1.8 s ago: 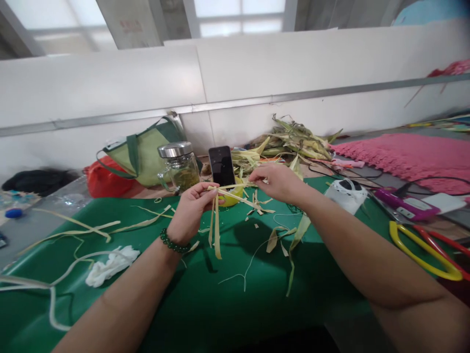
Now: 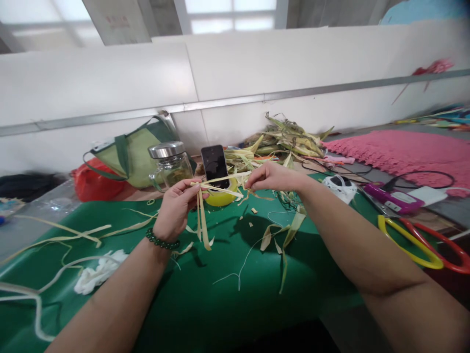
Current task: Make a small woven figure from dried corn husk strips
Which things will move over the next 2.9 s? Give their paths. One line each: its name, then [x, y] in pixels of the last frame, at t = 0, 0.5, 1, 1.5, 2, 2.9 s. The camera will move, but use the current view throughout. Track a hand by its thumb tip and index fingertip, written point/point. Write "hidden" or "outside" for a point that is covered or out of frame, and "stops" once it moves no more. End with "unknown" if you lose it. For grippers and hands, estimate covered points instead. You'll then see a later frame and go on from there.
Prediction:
woven corn husk strips: [202, 185] [202, 186] [203, 186] [209, 189] [215, 194] [218, 205]
left hand: [203, 184]/[201, 183] [204, 184]/[202, 183] [204, 184]/[203, 182] [211, 187]/[208, 187] [221, 193]/[217, 191] [232, 199]/[233, 199]
right hand: [252, 190]/[245, 191] [256, 189]/[247, 192] [258, 189]/[248, 195] [262, 176]/[253, 179] [236, 199]/[224, 206] [222, 209]/[218, 208]

